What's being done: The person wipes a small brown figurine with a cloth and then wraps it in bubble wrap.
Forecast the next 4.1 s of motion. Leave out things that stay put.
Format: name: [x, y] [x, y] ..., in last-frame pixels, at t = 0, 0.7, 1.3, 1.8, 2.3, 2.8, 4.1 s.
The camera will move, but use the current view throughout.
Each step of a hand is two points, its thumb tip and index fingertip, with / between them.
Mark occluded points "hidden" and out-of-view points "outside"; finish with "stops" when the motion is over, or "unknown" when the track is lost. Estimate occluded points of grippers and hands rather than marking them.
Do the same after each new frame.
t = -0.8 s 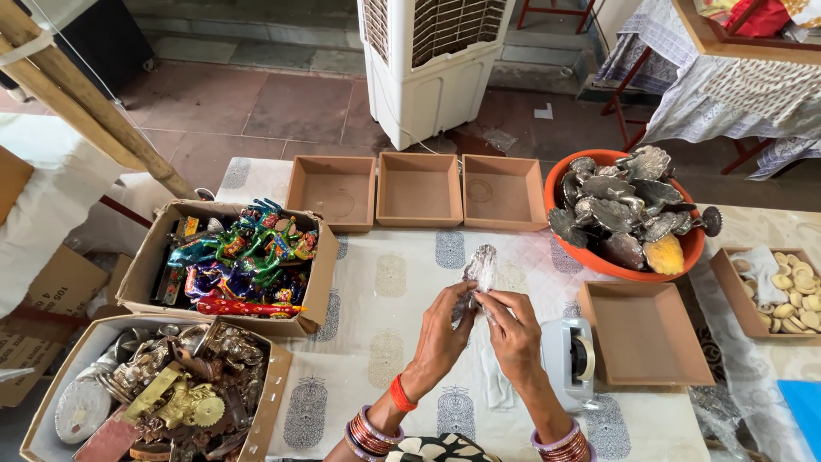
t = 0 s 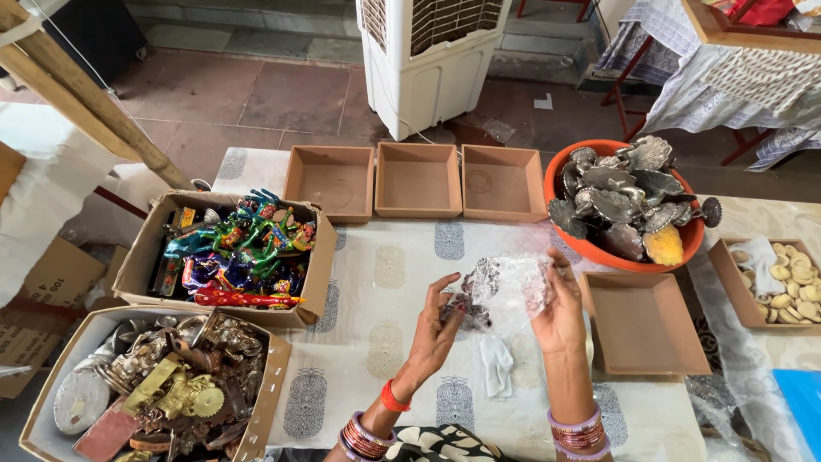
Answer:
small brown figurine: [471, 300] [465, 312] [495, 338] [450, 326] [447, 329] [440, 344] [439, 346]
clear bubble wrap sheet: [511, 287] [481, 305] [503, 309] [447, 303] [441, 322] [434, 329] [433, 333]
left hand: [462, 309]/[459, 275] [472, 326]/[459, 293] [467, 339]/[470, 328] [430, 328]/[431, 320] [430, 340]/[432, 334] [442, 350]/[418, 351] [418, 376]/[421, 355]
right hand: [552, 272]/[554, 255] [502, 298]/[496, 283] [530, 258]/[538, 245] [450, 360]/[445, 329] [457, 356]/[454, 350] [470, 379]/[454, 372] [444, 361]/[448, 343]

